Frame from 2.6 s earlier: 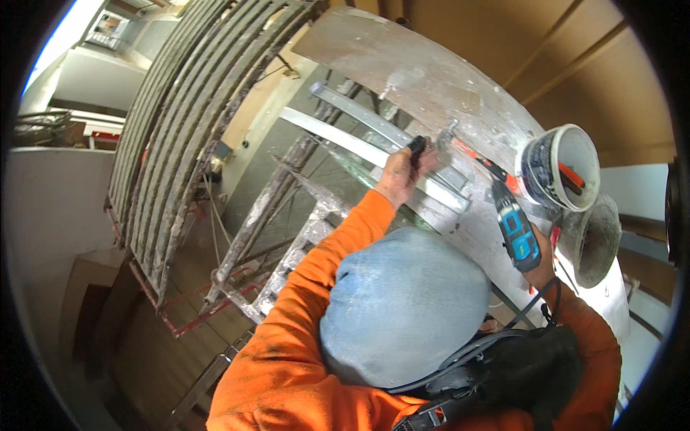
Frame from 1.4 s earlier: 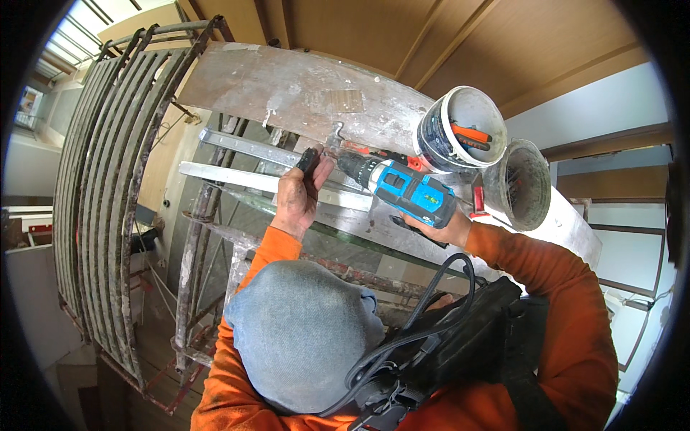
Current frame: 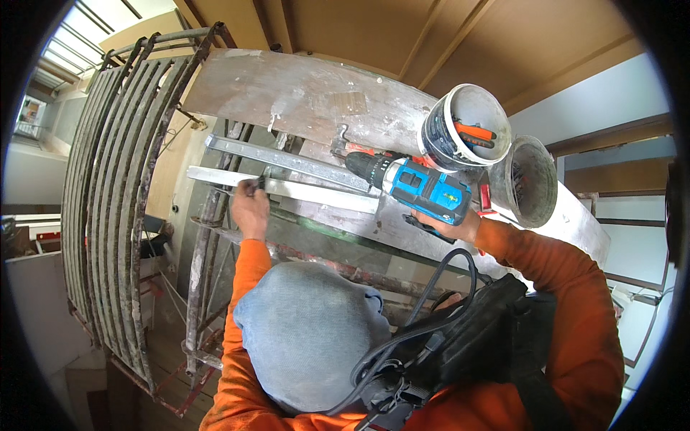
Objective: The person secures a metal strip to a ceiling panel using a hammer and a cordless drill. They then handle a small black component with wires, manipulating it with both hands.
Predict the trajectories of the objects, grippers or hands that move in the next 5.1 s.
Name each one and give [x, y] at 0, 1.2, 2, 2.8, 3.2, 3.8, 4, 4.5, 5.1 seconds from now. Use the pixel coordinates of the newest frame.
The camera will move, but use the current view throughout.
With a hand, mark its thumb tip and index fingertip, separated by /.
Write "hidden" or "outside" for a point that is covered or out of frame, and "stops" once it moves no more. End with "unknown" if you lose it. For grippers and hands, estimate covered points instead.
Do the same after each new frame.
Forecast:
blue cordless drill: [418, 186] [410, 198] [404, 196] [406, 193] [408, 191] [409, 189] [400, 190] [371, 188] [350, 183]
silver metal channel strip: [282, 187] [282, 187] [282, 187] [282, 187] [281, 187] [219, 172] [215, 130] [256, 97] [232, 119]
left hand: [256, 194]/[252, 181] [317, 177]/[332, 163] [305, 172]/[322, 155] [288, 178]/[292, 169] [263, 185]/[244, 194] [182, 163]/[202, 152] [210, 137]/[227, 125] [252, 120]/[279, 85] [257, 121]/[273, 112]
right hand: [414, 221]/[412, 199] [410, 234]/[404, 209] [409, 228]/[406, 197] [414, 227]/[411, 197] [413, 226]/[408, 204] [410, 221]/[409, 183] [405, 222]/[399, 192] [380, 216]/[377, 204] [359, 209]/[367, 209]

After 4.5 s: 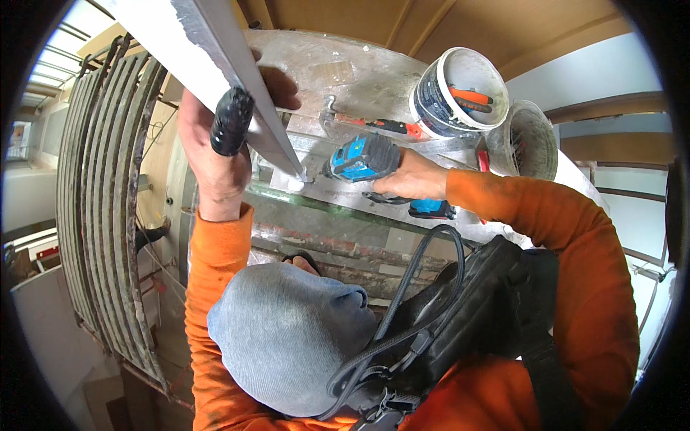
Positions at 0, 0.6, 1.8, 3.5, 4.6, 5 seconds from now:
blue cordless drill: [364, 159] [342, 155] [337, 154] [337, 145] [340, 149] [335, 154]
silver metal channel strip: [221, 70] [124, 163] [119, 182] [128, 163] [122, 165] [124, 172]
left hand: [220, 97]/[252, 56] [221, 96]/[245, 85] [216, 97]/[254, 88] [215, 102]/[248, 90] [218, 110]/[249, 94] [239, 109]/[248, 87]
right hand: [376, 188]/[371, 176] [353, 182]/[361, 182] [348, 181]/[357, 178] [351, 174]/[349, 165] [364, 176]/[355, 175] [352, 175]/[353, 167]

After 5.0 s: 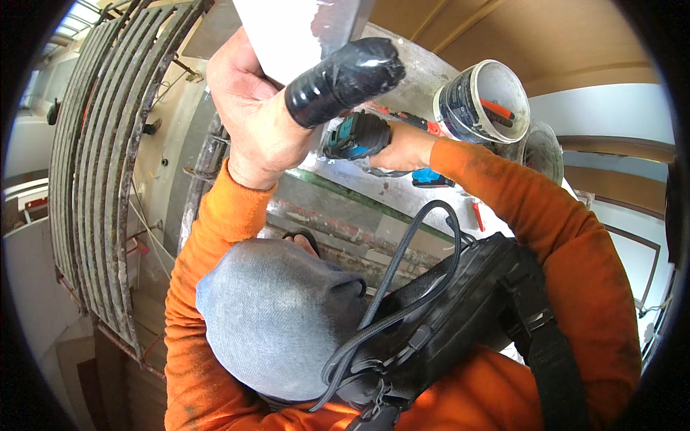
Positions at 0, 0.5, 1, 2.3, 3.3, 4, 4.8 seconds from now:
blue cordless drill: [357, 137] [358, 139] [353, 138] [355, 142] [436, 149] [512, 180] [526, 184]
silver metal channel strip: [302, 32] [253, 52] [204, 61] [252, 8] [165, 147] [211, 132] [273, 141]
left hand: [320, 59]/[319, 44] [301, 54]/[323, 48] [307, 35]/[324, 43] [386, 45]/[394, 33] [117, 166]/[164, 103] [58, 148]/[89, 114] [195, 121]/[195, 125]
right hand: [371, 161]/[372, 154] [368, 160]/[364, 137] [372, 156]/[369, 139] [393, 165]/[382, 131] [423, 172]/[418, 149] [454, 186]/[453, 175] [472, 189]/[470, 174]

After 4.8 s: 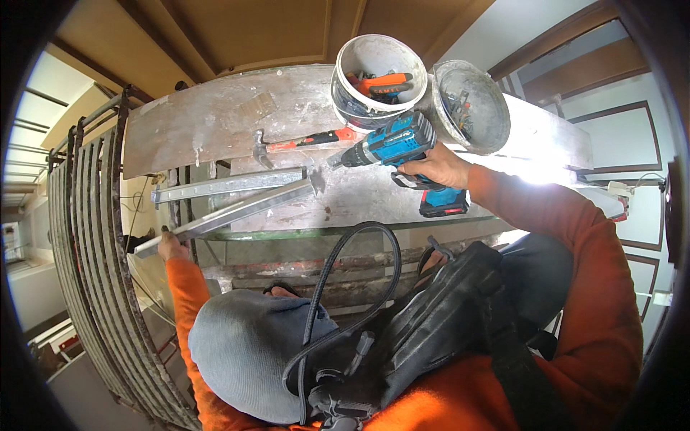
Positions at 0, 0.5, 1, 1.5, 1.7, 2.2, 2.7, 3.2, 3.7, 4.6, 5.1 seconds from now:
blue cordless drill: [392, 143] [394, 132] [444, 133] [428, 163] [424, 156] [422, 153] [367, 166] stops
silver metal channel strip: [232, 213] [239, 212] [254, 204] [254, 204] [254, 204] [254, 204] [239, 208] [221, 227] [230, 218] [191, 229] [191, 229]
left hand: [164, 225]/[167, 228] [195, 223]/[168, 229] [310, 179]/[324, 163] [347, 184]/[351, 176] [348, 179]/[358, 168] [321, 99]/[332, 69] [240, 227]/[241, 198] [241, 214]/[238, 200] [242, 212]/[239, 199] [289, 227]/[288, 203] [240, 209]/[233, 191]
right hand: [403, 169]/[397, 155] [403, 160]/[396, 153] [418, 162]/[414, 167] [421, 184]/[417, 191] [423, 181]/[423, 182] [426, 181]/[430, 175] [329, 187]/[319, 166] [327, 191]/[331, 196] [334, 151]/[329, 149] [321, 172]/[317, 167] [246, 189]/[252, 193]

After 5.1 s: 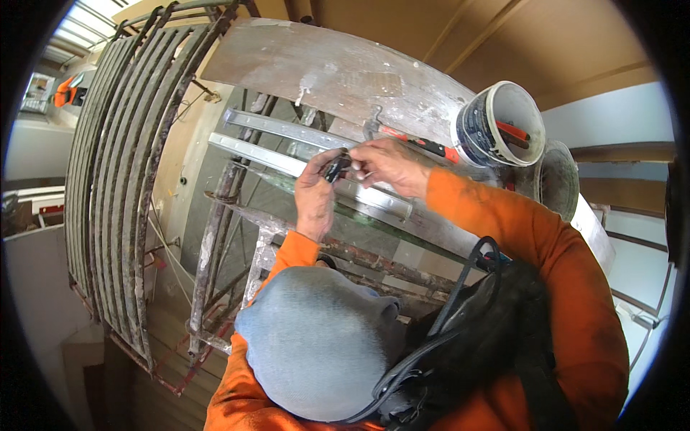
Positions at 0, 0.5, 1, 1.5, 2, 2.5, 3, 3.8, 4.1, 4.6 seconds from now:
silver metal channel strip: [294, 167] [312, 172] [301, 158] [259, 86] [301, 169] [316, 166] [319, 167] [310, 164] [307, 163] [304, 160]
claw hammer with orange and black handle: [410, 139] [410, 139] [410, 139] [410, 139] [410, 139] [410, 139] [403, 135] [350, 171] [334, 149] [349, 171]
left hand: [338, 171]/[340, 150] [283, 169]/[285, 150] [284, 172]/[288, 153] [238, 80]/[239, 69] [281, 168]/[277, 160] [290, 168]/[293, 155] [300, 172]/[308, 158] [310, 173]/[314, 166] stops
right hand: [353, 154]/[354, 161] [359, 201]/[353, 174] [355, 186]/[344, 156] [315, 35]/[297, 2] [358, 197]/[340, 163] [373, 164]/[365, 146] [417, 147]/[414, 132] [362, 187]/[366, 175] [357, 183]/[359, 167] [361, 186]/[369, 177]

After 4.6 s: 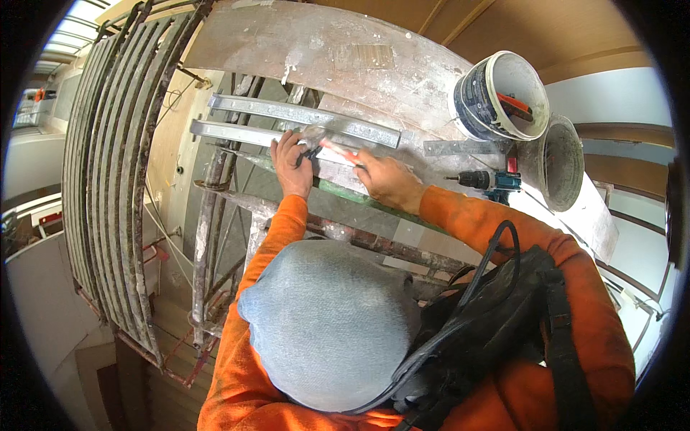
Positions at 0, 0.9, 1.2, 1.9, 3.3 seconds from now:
claw hammer with orange and black handle: [340, 150] [374, 140] [381, 141] [346, 142] [367, 141]
left hand: [303, 157]/[307, 150] [306, 152]/[308, 145] [296, 160]/[303, 147] [326, 165]/[333, 154] [316, 166]/[325, 152]
right hand: [353, 165]/[362, 155] [377, 168]/[386, 142] [391, 177]/[398, 151] [354, 174]/[360, 152] [377, 174]/[382, 163]

